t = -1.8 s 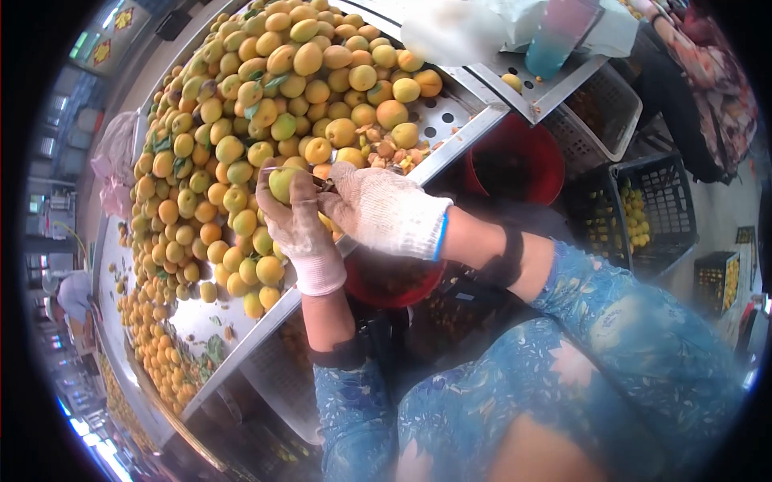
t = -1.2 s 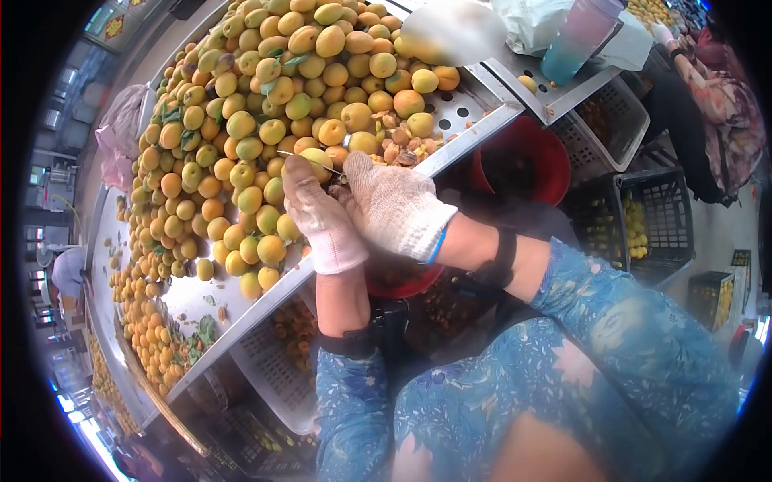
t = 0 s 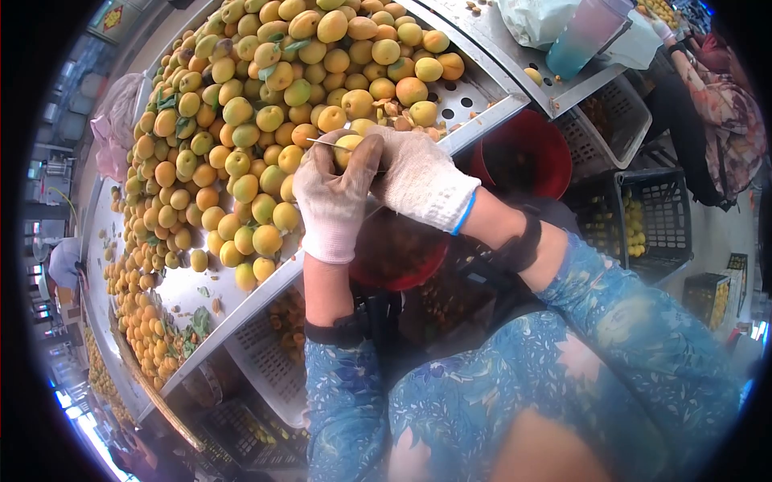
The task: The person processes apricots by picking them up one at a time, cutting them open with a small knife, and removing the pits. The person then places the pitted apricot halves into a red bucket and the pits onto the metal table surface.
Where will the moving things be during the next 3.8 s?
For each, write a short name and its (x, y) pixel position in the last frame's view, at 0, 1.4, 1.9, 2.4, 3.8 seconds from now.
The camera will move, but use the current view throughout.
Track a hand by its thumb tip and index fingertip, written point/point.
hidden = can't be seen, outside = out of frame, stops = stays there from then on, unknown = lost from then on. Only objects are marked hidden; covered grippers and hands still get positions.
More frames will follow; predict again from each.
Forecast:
small curved knife with red handle: (357, 152) (518, 47) (481, 64) (463, 62) (525, 50)
yellow-green apricot: (350, 152) (374, 170) (407, 181) (380, 185) (288, 346)
left hand: (375, 145)/(354, 140) (323, 128)/(385, 154) (379, 128)/(385, 119) (362, 141)/(381, 153) (259, 309)/(228, 294)
right hand: (376, 164)/(369, 151) (500, 15)/(462, 47) (442, 42)/(428, 38) (447, 29)/(443, 57) (523, 27)/(516, 32)

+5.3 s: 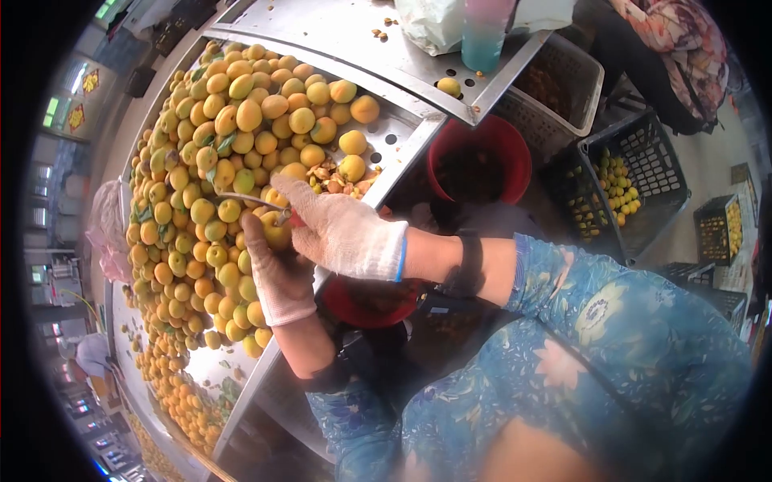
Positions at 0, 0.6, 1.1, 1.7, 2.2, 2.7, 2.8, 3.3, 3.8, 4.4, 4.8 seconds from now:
small curved knife with red handle: (280, 211) (281, 226) (280, 240) (281, 246) (282, 248) (286, 247) (290, 247) (299, 227) (304, 235) (351, 121) (315, 157)
orange apricot: (274, 230) (272, 244) (248, 253) (250, 249) (257, 244) (262, 244) (272, 242) (295, 233) (269, 258) (330, 249) (337, 261)
left hand: (245, 223)/(276, 202) (243, 232)/(272, 226) (261, 239)/(241, 228) (222, 252)/(256, 219) (227, 246)/(266, 215) (238, 240)/(263, 228) (267, 231)/(275, 226) (305, 233)/(288, 225) (244, 245)/(251, 221) (303, 226)/(306, 212) (297, 227)/(309, 220)
right hand: (299, 230)/(285, 183) (299, 245)/(292, 211) (289, 261)/(281, 225) (289, 262)/(289, 211) (295, 261)/(296, 205) (306, 263)/(299, 206) (309, 260)/(302, 219) (304, 248)/(312, 243) (308, 257)/(315, 257) (319, 100)/(297, 146) (273, 168)/(269, 192)

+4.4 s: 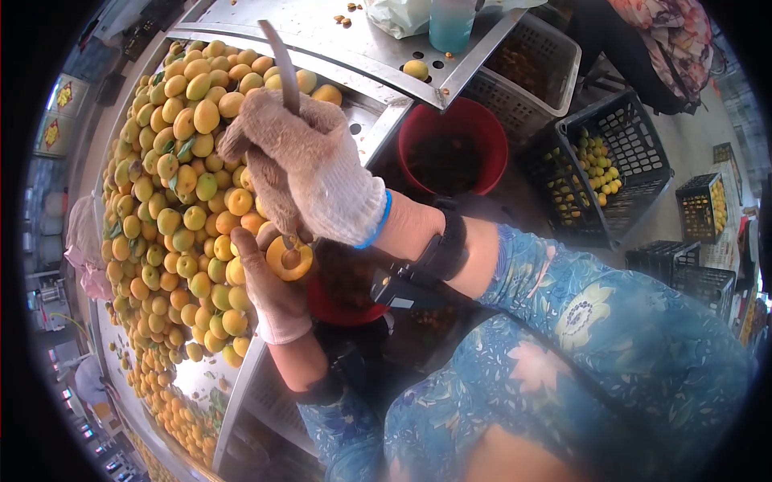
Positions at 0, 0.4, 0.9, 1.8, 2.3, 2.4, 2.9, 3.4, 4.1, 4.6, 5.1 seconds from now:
small curved knife with red handle: (293, 116) (256, 162) (289, 158) (391, 44) (389, 49) (386, 52) (383, 47) (376, 31) (245, 176) (239, 214) (242, 218)
orange apricot: (289, 257) (300, 268) (272, 265) (284, 219) (234, 292) (217, 358) hidden hidden hidden hidden hidden
yellow apricot: (315, 163) (315, 163) (315, 163) (315, 163) (315, 163) (315, 163) (315, 163) (313, 163) (239, 208) (238, 232) (239, 233)
left hand: (263, 233)/(269, 215) (258, 232)/(272, 223) (232, 234)/(255, 215) (273, 213)/(276, 190) (238, 290)/(237, 275) (234, 356)/(228, 350) (313, 230)/(293, 210) (306, 157)/(287, 149) (212, 206)/(235, 191) (213, 231)/(235, 207) (229, 234)/(233, 223)
right hand: (255, 96)/(237, 151) (209, 180)/(210, 206) (268, 110)/(258, 156) (367, 21)/(359, 38) (366, 26)/(361, 43) (364, 28)/(364, 46) (376, 29)/(364, 36) (370, 26)/(360, 28) (258, 193)/(241, 160) (253, 237)/(242, 189) (261, 239)/(261, 210)

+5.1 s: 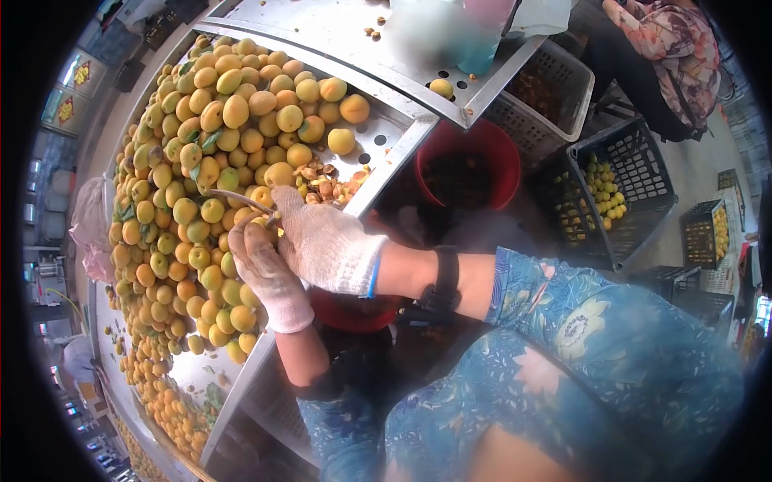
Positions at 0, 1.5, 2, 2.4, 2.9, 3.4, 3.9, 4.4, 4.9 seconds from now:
small curved knife with red handle: (269, 213) (268, 236) (267, 235) (269, 245) (285, 239) (295, 213) (293, 188) (289, 221) (334, 122)
yellow apricot: (262, 229) (235, 229) (244, 231) (242, 238) (276, 237) (274, 232) (263, 235) (274, 233) (280, 248)
left hand: (256, 227)/(258, 217) (218, 242)/(242, 207) (224, 234)/(246, 209) (213, 242)/(247, 212) (286, 232)/(278, 226) (274, 232)/(260, 207) (268, 236)/(242, 208) (279, 231)/(258, 204) (224, 232)/(277, 220)
right hand: (286, 236)/(288, 207) (275, 254)/(278, 199) (276, 252)/(275, 197) (278, 261)/(279, 206) (299, 248)/(301, 240) (298, 252)/(308, 252) (283, 226)/(283, 218) (283, 225)/(285, 213) (298, 113)/(296, 147)

